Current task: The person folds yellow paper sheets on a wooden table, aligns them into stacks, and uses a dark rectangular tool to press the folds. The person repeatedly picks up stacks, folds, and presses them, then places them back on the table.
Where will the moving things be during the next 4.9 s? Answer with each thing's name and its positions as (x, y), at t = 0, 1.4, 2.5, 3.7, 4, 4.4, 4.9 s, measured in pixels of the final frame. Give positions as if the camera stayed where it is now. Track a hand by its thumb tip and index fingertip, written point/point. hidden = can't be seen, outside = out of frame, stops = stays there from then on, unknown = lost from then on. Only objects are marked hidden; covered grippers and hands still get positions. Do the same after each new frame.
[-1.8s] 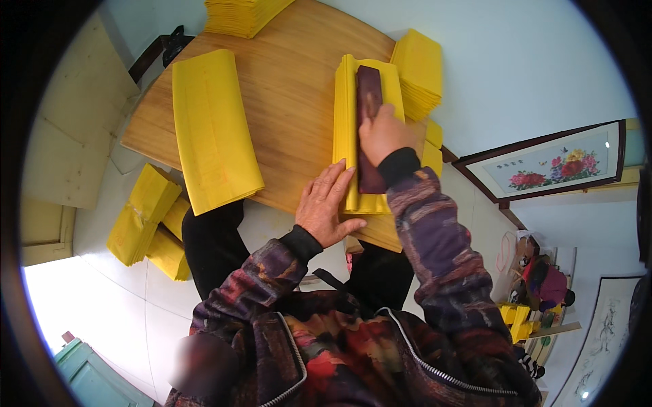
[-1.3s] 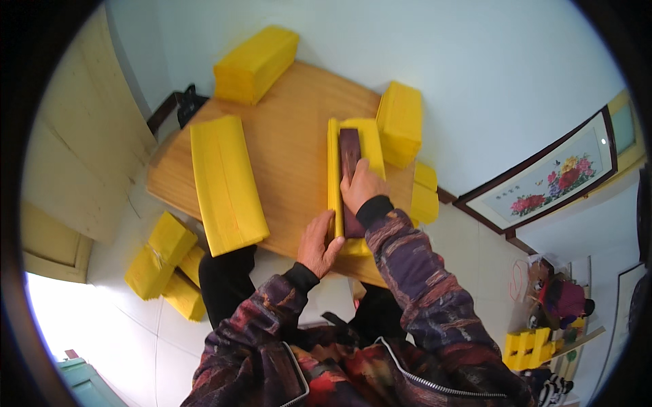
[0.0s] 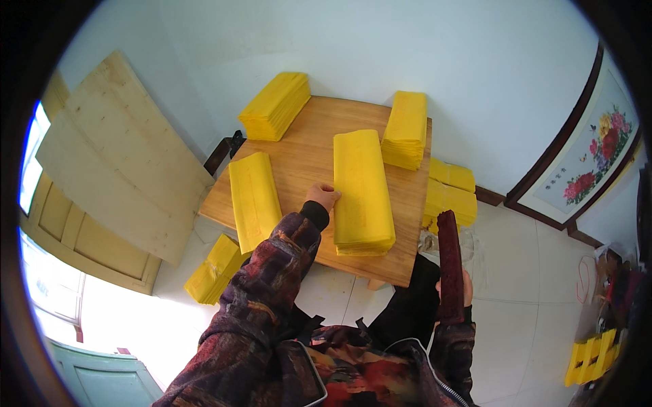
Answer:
dark red wooden stamp block: (450, 268) (456, 261) (397, 184) (360, 189) (361, 188) (361, 188) (364, 165)
folded yellow paper bundle: (362, 188) (253, 197) stops
left hand: (340, 191)/(333, 192) (242, 211)/(243, 198) (337, 250)/(323, 216) (367, 256)/(344, 213) (366, 257)/(345, 214) (359, 247)/(343, 216) (337, 227)/(339, 217)
right hand: (465, 268)/(451, 267) (479, 260)/(457, 264) (402, 174)/(406, 180) (357, 186)/(369, 178) (357, 185)/(369, 177) (357, 185)/(370, 178) (364, 153)/(378, 156)

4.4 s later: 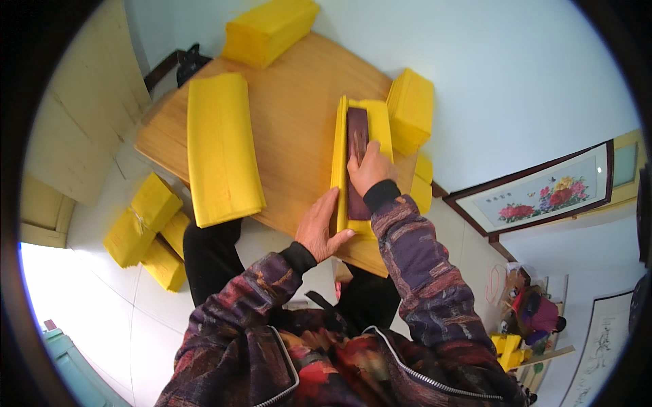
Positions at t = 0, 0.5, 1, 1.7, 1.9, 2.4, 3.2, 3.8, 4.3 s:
dark red wooden stamp block: (358, 161) (378, 141) (426, 181) (421, 258) (427, 257) (427, 256) (423, 257) stops
folded yellow paper bundle: (361, 166) (356, 158) (355, 167) (351, 156) (320, 146) (209, 138) (211, 134) (211, 140) (212, 145)
left hand: (351, 232)/(335, 190) (327, 202)/(324, 187) (324, 170)/(326, 174) (336, 180)/(341, 156) (300, 176)/(301, 145) (194, 164)/(195, 139) (194, 159)/(193, 135) (193, 162)/(192, 138) (189, 157)/(186, 144)
right hand: (355, 157)/(370, 153) (388, 130)/(393, 136) (443, 179)/(429, 173) (432, 262)/(420, 259) (441, 261)/(427, 259) (441, 260)/(427, 256) (438, 258)/(423, 256) (435, 258)/(423, 256) (432, 259)/(423, 254)

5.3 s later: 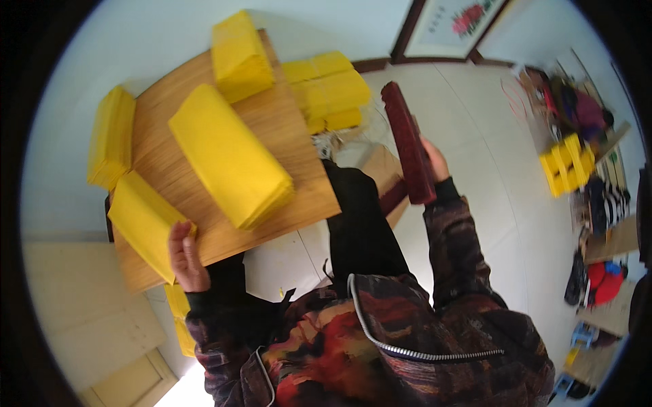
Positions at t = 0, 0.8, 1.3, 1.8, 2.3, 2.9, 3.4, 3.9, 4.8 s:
dark red wooden stamp block: (409, 142) (390, 210) (390, 214) (391, 216) (391, 216) (390, 221) (425, 200) (382, 93) (222, 134)
left hand: (184, 242)/(177, 227) (204, 247)/(193, 241) (204, 245)/(193, 238) (205, 243)/(194, 235) (209, 237)/(198, 227) (212, 235)/(202, 222) (225, 226)/(213, 212) (222, 206)/(216, 194) (228, 201)/(218, 188)
right hand: (423, 140)/(409, 142) (389, 210)/(397, 214) (386, 209)/(395, 215) (384, 213)/(389, 218) (388, 213)/(395, 219) (385, 220)/(388, 225) (415, 205)/(415, 208) (393, 76)/(374, 64) (207, 126)/(219, 111)

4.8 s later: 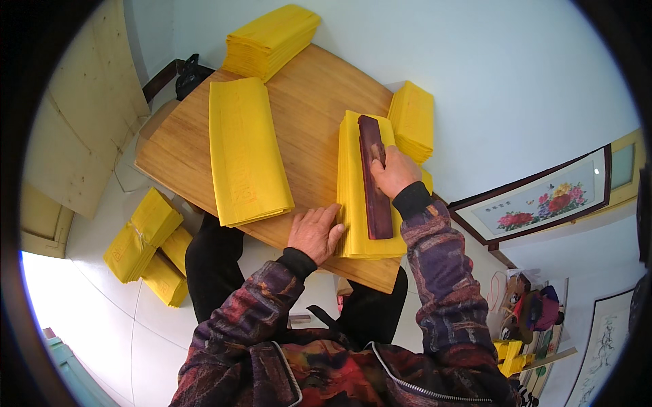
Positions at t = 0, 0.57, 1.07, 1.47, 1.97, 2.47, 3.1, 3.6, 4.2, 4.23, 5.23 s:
dark red wooden stamp block: (375, 177) (363, 183) (363, 179) (463, 194) (437, 279) (434, 283) (432, 278) (434, 276) (385, 185) (384, 185) (368, 190)
folded yellow paper bundle: (371, 185) (371, 185) (371, 185) (371, 185) (366, 182) (363, 175) (242, 137) (241, 149) (251, 156) stops
left hand: (340, 226)/(336, 207) (350, 237)/(338, 210) (361, 269)/(375, 253) (359, 264)/(364, 250) (339, 183)/(332, 181) (337, 181)/(339, 166) (213, 157)/(214, 138) (212, 160)/(212, 146) (342, 266)/(341, 247) (342, 266)/(340, 246) (358, 276)/(364, 256)
right hand: (376, 161)/(389, 161) (363, 167)/(376, 165) (364, 159)/(376, 158) (474, 185)/(466, 172) (450, 277)/(442, 266) (449, 280)/(440, 269) (450, 273)/(439, 264) (452, 270)/(441, 262) (389, 171)/(402, 170) (386, 172)/(400, 170) (369, 175)/(381, 172)

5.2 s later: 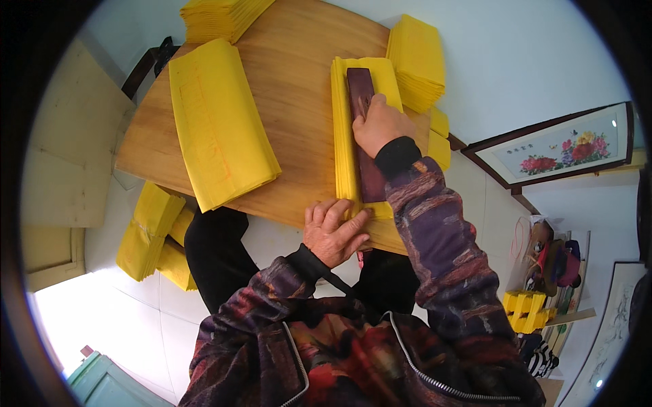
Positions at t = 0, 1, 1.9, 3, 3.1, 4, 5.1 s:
dark red wooden stamp block: (366, 134) (419, 103) (449, 251) (452, 238) (454, 238) (407, 135) (375, 134)
folded yellow paper bundle: (367, 137) (367, 137) (364, 127) (214, 108) (216, 110) (218, 121) (218, 121)
left hand: (363, 236)/(368, 212) (373, 231)/(383, 202) (339, 128)/(332, 130) (185, 134)/(185, 114) (186, 134)/(184, 116) (224, 183)/(219, 171) (380, 244)/(398, 227)
right hand: (365, 116)/(379, 111) (443, 87)/(431, 100) (463, 247)/(454, 241) (471, 232)/(458, 226) (472, 233)/(459, 226) (416, 114)/(421, 119) (371, 115)/(388, 111)

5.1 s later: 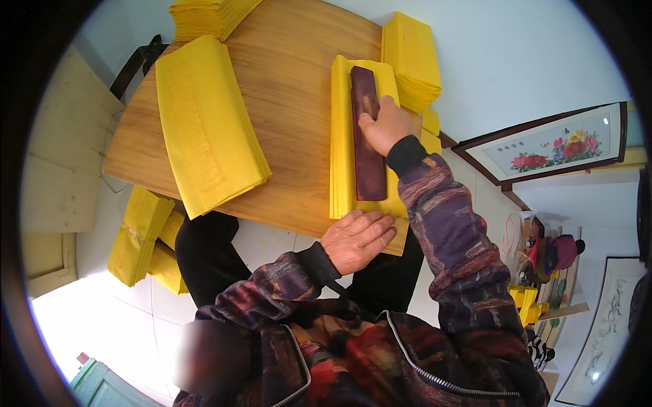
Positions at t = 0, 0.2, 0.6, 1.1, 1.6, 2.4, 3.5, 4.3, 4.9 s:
dark red wooden stamp block: (368, 133) (368, 134) (360, 132) (484, 187) (449, 258) (448, 247) (462, 209) (418, 139) (385, 129)
folded yellow paper bundle: (367, 137) (367, 137) (367, 137) (367, 137) (352, 128) (340, 101) (196, 128) stops
left hand: (374, 246)/(392, 229) (381, 241)/(399, 221) (379, 235)/(390, 217) (365, 211)/(376, 192) (329, 123)/(320, 118) (309, 117)/(307, 85) (267, 196)/(262, 165) (345, 157)/(327, 125) (349, 152)/(339, 125)
right hand: (364, 115)/(381, 111) (363, 115)/(379, 112) (360, 112)/(375, 107) (496, 181)/(486, 169) (462, 255)/(454, 248) (461, 245)/(452, 237) (480, 197)/(469, 180) (437, 126)/(425, 121) (401, 115)/(397, 117)

